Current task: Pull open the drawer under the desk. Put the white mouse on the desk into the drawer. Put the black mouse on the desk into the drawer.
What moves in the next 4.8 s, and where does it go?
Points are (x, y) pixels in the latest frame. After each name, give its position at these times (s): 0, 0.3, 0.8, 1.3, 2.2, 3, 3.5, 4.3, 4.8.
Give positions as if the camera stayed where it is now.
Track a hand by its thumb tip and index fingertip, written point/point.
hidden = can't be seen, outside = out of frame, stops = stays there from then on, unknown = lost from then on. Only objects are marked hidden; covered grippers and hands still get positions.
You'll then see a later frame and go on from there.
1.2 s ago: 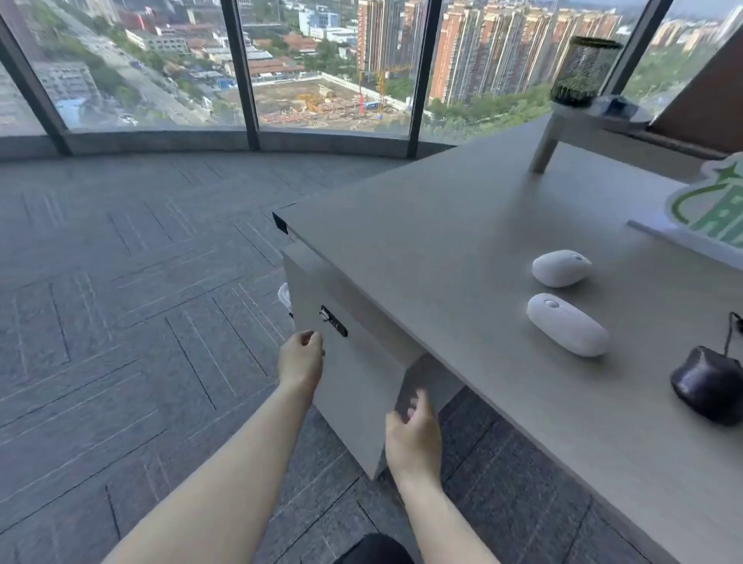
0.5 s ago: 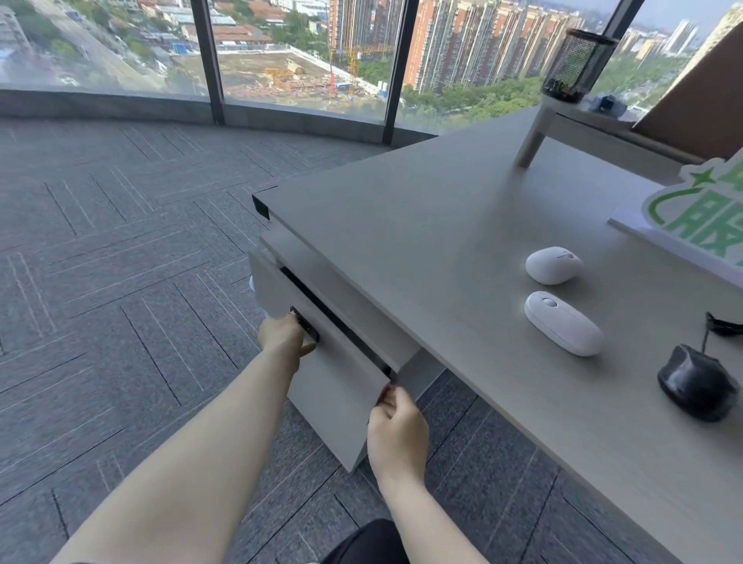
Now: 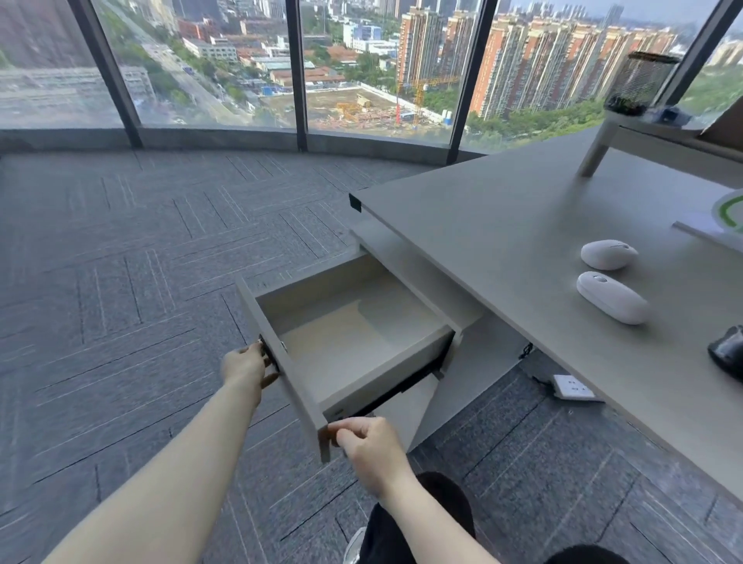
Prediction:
grey desk drawer: (342, 343) (323, 352) (341, 334) stops
rounded white mouse: (608, 254) (608, 254) (608, 254) (616, 250) (345, 277) (326, 319) (316, 342) stops
slim white mouse: (612, 297) (612, 297) (612, 297) (622, 289) (428, 276) (402, 321) (389, 343) stops
black wired mouse: (729, 352) (729, 352) (729, 352) (729, 352) (729, 352) (729, 352) (729, 352) outside (372, 178)
long black wired mouse: hidden hidden hidden outside outside outside outside outside (517, 204)
left hand: (261, 344)/(267, 346) (216, 366)/(227, 369) (401, 277)/(407, 263) (608, 249)/(602, 230) (358, 283)/(337, 265) (325, 317)/(312, 311) (593, 272)/(592, 259) outside (391, 195)/(360, 158)
right hand: (341, 436)/(321, 435) (292, 477)/(267, 473) (559, 293)/(551, 264) (620, 290)/(632, 260) (416, 285)/(428, 265) (374, 327)/(376, 312) (740, 284)/(731, 267) outside (491, 218)/(519, 168)

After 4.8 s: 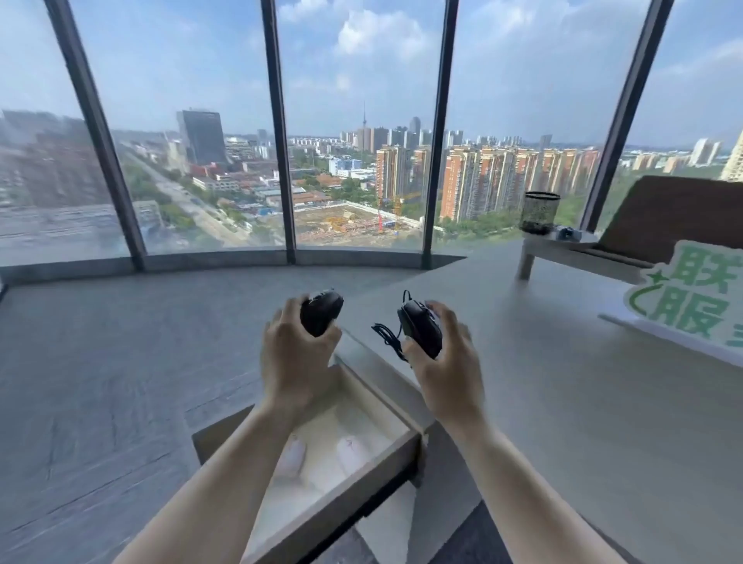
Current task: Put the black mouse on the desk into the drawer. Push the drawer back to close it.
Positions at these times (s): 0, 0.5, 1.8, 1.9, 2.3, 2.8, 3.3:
grey desk drawer: (311, 459) (311, 459) (285, 474) (286, 475) (312, 446) (357, 412) (374, 398)
black wired mouse: (320, 312) (257, 435) (238, 522) (238, 522) (238, 522) (238, 522) hidden
long black wired mouse: (420, 328) (311, 436) (297, 493) (297, 493) (297, 493) hidden hidden
left hand: (335, 324)/(312, 297) (264, 444)/(250, 426) (190, 535)/(206, 503) (194, 536)/(211, 498) (266, 493)/(284, 465) (342, 434)/(344, 418) (371, 413)/(372, 403)
right hand: (407, 337)/(423, 300) (308, 443)/(320, 414) outside/(248, 555) outside/(247, 553) (297, 528)/(310, 522) (382, 463)/(422, 447) (415, 436)/(435, 433)

